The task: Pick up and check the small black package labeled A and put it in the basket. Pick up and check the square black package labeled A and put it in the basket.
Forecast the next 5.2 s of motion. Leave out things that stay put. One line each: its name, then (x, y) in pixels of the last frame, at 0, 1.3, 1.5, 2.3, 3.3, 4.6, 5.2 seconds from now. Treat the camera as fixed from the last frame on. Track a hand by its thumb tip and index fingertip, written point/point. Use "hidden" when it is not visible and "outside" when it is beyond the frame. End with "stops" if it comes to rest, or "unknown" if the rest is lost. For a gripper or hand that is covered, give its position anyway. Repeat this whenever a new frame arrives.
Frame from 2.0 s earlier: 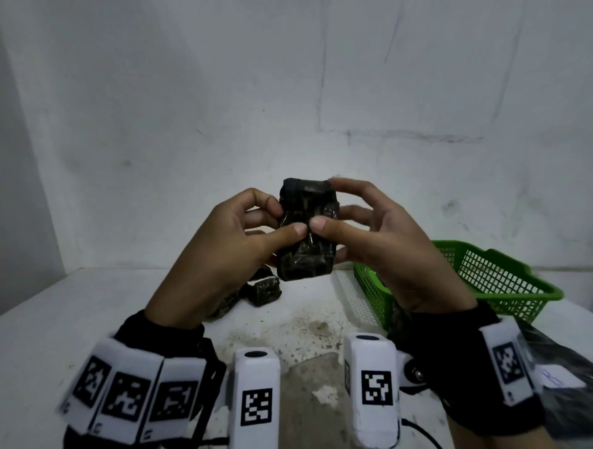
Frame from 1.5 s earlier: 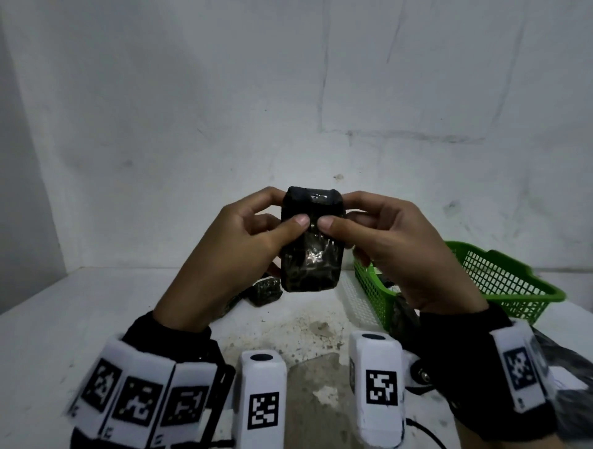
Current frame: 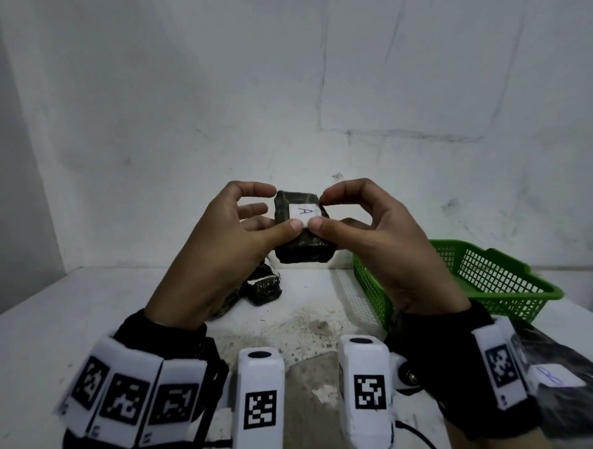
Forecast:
small black package labeled A: (304, 227) (424, 197) (427, 221) (394, 269) hidden hidden hidden
square black package labeled A: (263, 289) (263, 289) (263, 289) (263, 289) (273, 283) (312, 201) (316, 211)
left hand: (303, 223)/(281, 190) (338, 226)/(321, 222) (349, 236)/(337, 231) (366, 252)/(356, 242) (279, 292)/(271, 268) (345, 235)/(332, 162) (306, 209)/(305, 191)
right hand: (311, 221)/(321, 200) (441, 202)/(438, 203) (431, 217)/(433, 214) (411, 262)/(415, 269) (332, 213)/(331, 215) (329, 204)/(316, 174) (320, 219)/(317, 197)

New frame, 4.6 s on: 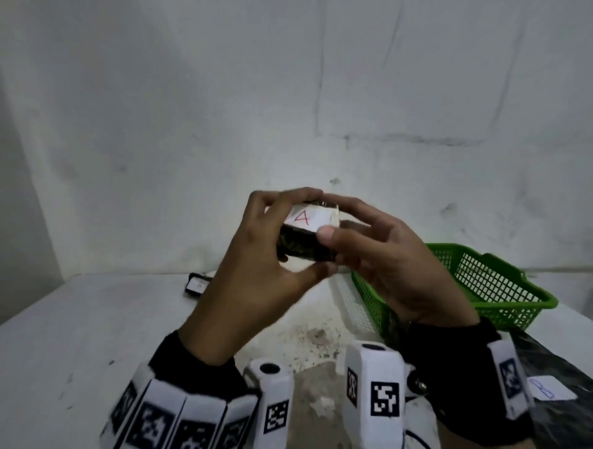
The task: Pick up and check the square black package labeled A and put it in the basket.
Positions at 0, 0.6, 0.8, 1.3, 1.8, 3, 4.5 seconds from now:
square black package labeled A: (309, 231) (313, 236) (310, 236) (310, 231) (310, 226) (315, 242) (307, 237)
left hand: (342, 264)/(329, 191) (303, 234)/(302, 214) (292, 238)/(295, 219) (302, 228)/(300, 213) (299, 225)/(302, 213) (310, 226)/(314, 230) (297, 233)/(297, 218)
right hand: (326, 233)/(313, 198) (318, 243)/(314, 218) (315, 243)/(311, 216) (318, 235)/(307, 221) (315, 232)/(307, 215) (318, 231)/(308, 216) (318, 234)/(318, 211)

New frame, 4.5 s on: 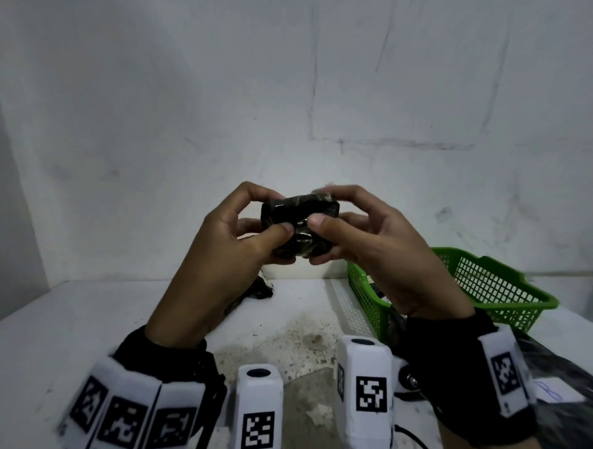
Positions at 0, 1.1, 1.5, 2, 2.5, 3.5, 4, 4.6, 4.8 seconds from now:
left hand: (290, 224)/(290, 208) (295, 222)/(293, 201) (293, 215)/(294, 216) (320, 217)/(301, 219) (291, 230)/(296, 210) (309, 238)/(309, 196) (288, 218)/(311, 214) (299, 220)/(305, 212) (308, 239)/(301, 191)
right hand: (312, 225)/(312, 201) (308, 232)/(303, 205) (306, 231)/(302, 218) (307, 222)/(310, 223) (317, 219)/(306, 209) (305, 223)/(298, 219) (314, 226)/(302, 222) (308, 228)/(297, 220) (312, 204)/(294, 217)

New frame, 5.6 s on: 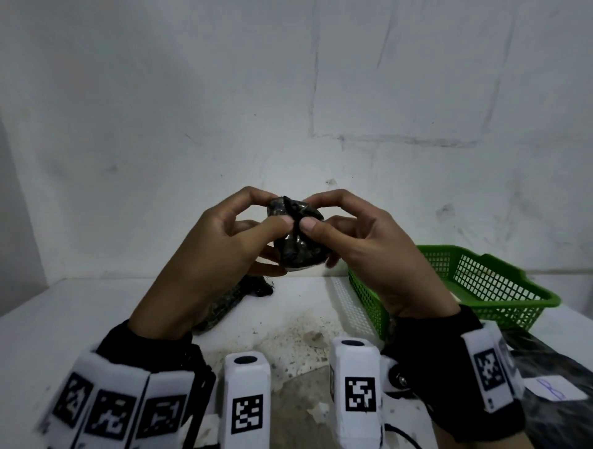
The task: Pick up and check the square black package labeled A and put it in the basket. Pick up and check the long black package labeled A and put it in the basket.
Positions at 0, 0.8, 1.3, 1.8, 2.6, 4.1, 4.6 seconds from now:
square black package labeled A: (298, 233) (303, 232) (301, 237) (297, 234) (337, 211) (420, 270) (420, 270)
long black package labeled A: (220, 307) (220, 307) (220, 307) (220, 307) (220, 307) (220, 307) (223, 295)
left hand: (290, 218)/(293, 214) (291, 220)/(298, 203) (298, 229)/(299, 201) (288, 232)/(280, 205) (332, 207)/(312, 212) (346, 250)/(331, 257) (224, 308)/(213, 285)
right hand: (301, 224)/(297, 211) (307, 230)/(304, 205) (306, 208)/(299, 213) (301, 229)/(300, 191) (342, 230)/(340, 208) (424, 238)/(424, 229) (307, 245)/(301, 244)

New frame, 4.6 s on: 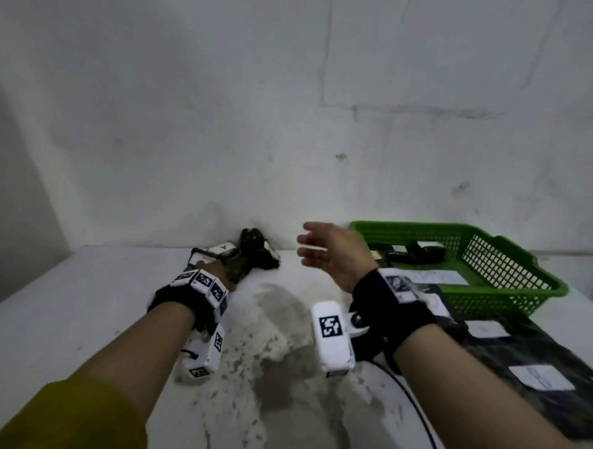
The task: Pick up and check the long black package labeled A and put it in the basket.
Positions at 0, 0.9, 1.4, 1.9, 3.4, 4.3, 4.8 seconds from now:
long black package labeled A: (229, 271) (246, 194) (280, 229) (293, 234) (295, 243) (299, 245) (315, 248)
left hand: (231, 282)/(220, 260) (247, 203)/(224, 194) (249, 239)/(251, 185) (278, 233)/(253, 186) (265, 206)/(267, 217) (283, 216)/(276, 215) (291, 232)/(283, 222)
right hand: (309, 230)/(304, 230) (298, 256)/(303, 246) (336, 231)/(324, 182) (322, 247)/(331, 211) (325, 221)/(329, 214) (315, 250)/(338, 216) (352, 224)/(361, 217)

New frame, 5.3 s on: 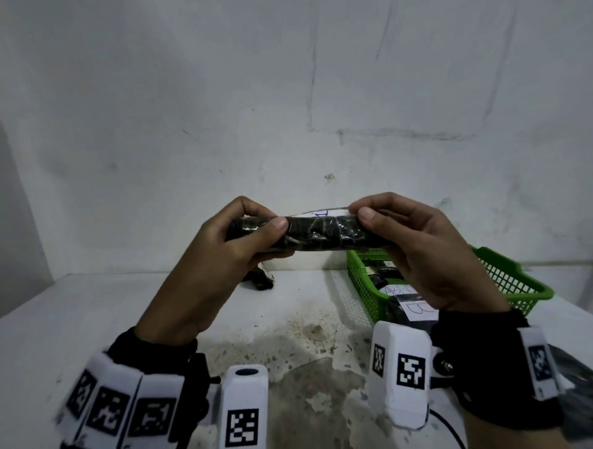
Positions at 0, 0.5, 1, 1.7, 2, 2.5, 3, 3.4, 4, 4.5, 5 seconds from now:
left hand: (291, 224)/(279, 231) (295, 225)/(281, 234) (300, 229)/(272, 236) (291, 230)/(279, 225) (291, 221)/(282, 226) (274, 221)/(265, 228) (284, 229)/(278, 237) (287, 230)/(287, 233) (288, 216)/(288, 230) (278, 215)/(279, 231) (272, 216)/(265, 232)
right hand: (366, 216)/(352, 211) (343, 230)/(344, 214) (330, 234)/(342, 213) (346, 210)/(333, 203) (349, 222)/(346, 212) (342, 221)/(334, 212) (337, 227)/(338, 215) (329, 229)/(345, 219) (337, 222)/(349, 201) (341, 217)/(337, 201) (347, 210)/(334, 213)

